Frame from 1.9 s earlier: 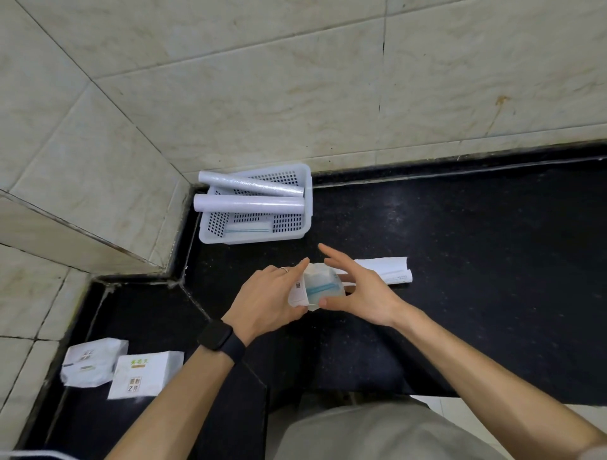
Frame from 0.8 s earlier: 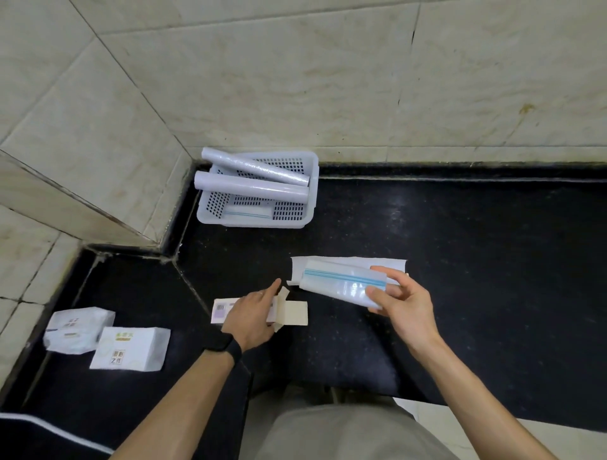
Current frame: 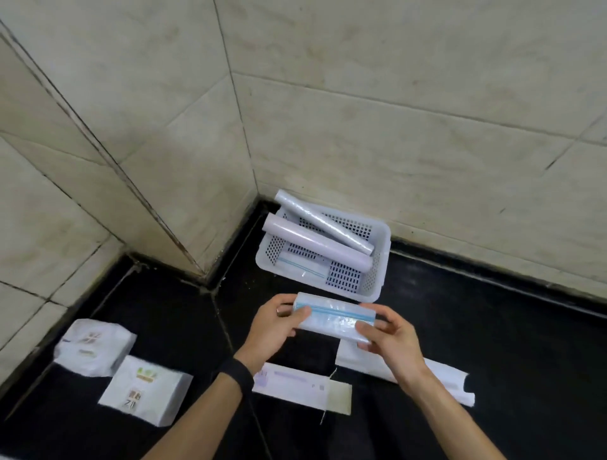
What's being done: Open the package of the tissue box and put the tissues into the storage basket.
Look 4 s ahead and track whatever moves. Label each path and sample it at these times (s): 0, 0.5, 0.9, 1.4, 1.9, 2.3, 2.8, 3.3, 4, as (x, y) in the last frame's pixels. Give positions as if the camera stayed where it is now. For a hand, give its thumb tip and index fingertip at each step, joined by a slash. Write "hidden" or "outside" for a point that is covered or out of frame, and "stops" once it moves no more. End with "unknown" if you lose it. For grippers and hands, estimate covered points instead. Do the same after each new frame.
larger bundle of blue-striped zip bags: (334, 318) (334, 271) (326, 275) stops
thick pinkish plastic roll: (318, 243) (318, 243) (318, 243) (318, 243) (311, 241) (310, 238) (319, 224) (324, 220) (325, 220)
thin white cling film roll: (324, 222) (324, 222) (324, 222) (324, 222) (312, 215) (311, 215) (360, 196) (307, 227) (316, 232)
left hand: (307, 307)/(303, 299) (279, 258)/(275, 234) (279, 260)/(276, 242) (279, 253)/(274, 244) (277, 220)/(268, 211) (277, 218)/(279, 207) (286, 201)/(286, 194) (283, 208)/(287, 200) (283, 224)/(279, 211)
right hand: (357, 326)/(358, 309) (355, 275)/(354, 265) (351, 277)/(354, 276) (348, 271)/(355, 270) (340, 232)/(342, 226) (341, 235)/(343, 225) (366, 233)/(371, 221) (338, 251)/(337, 237) (350, 262)/(364, 239)

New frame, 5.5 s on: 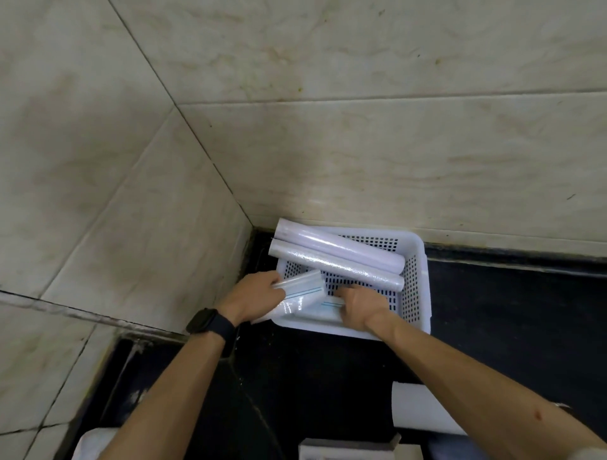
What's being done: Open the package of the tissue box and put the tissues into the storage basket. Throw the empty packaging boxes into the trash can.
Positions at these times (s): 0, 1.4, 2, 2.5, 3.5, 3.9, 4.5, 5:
smaller bundle of blue-striped zip bags: (299, 291) (335, 310) (323, 306) stops
rectangular white tissue pack: hidden hidden outside outside (117, 388) (127, 370) (157, 374) (157, 374)
crumpled white tissue pack: (95, 444) (95, 444) (95, 444) (95, 444) outside outside (113, 372) (116, 363)
left hand: (279, 292)/(279, 295) (326, 309)/(330, 280) outside/(219, 455) outside outside outside (129, 405)/(133, 392) (142, 385)/(137, 373)
right hand: (344, 309)/(337, 295) (413, 311)/(415, 299) (336, 423)/(325, 400) outside (127, 415)/(130, 365) (141, 394)/(135, 352) (233, 432)/(236, 378) (237, 433)/(236, 378)

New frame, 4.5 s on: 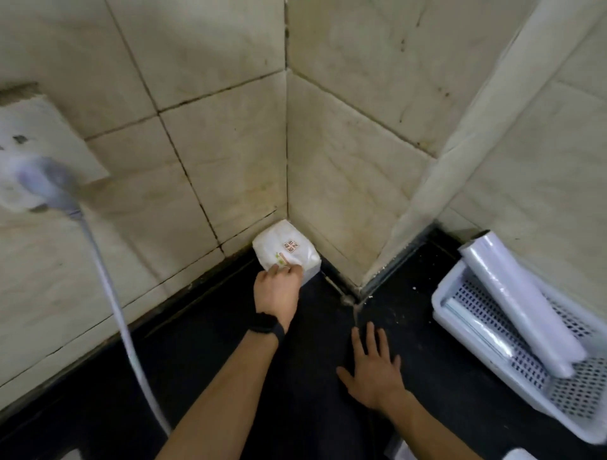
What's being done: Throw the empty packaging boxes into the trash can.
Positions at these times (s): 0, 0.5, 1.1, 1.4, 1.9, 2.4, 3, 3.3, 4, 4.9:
purple cardboard box: (402, 450) (402, 450) outside (409, 458) outside outside hidden hidden hidden hidden
white paper packaging sleeve: (520, 455) (520, 455) (520, 455) (520, 455) outside hidden hidden hidden hidden hidden
left hand: (291, 280)/(295, 273) (305, 273)/(300, 262) outside/(447, 441) outside outside outside unknown
right hand: (337, 366)/(356, 326) (339, 369)/(356, 327) outside outside outside unknown

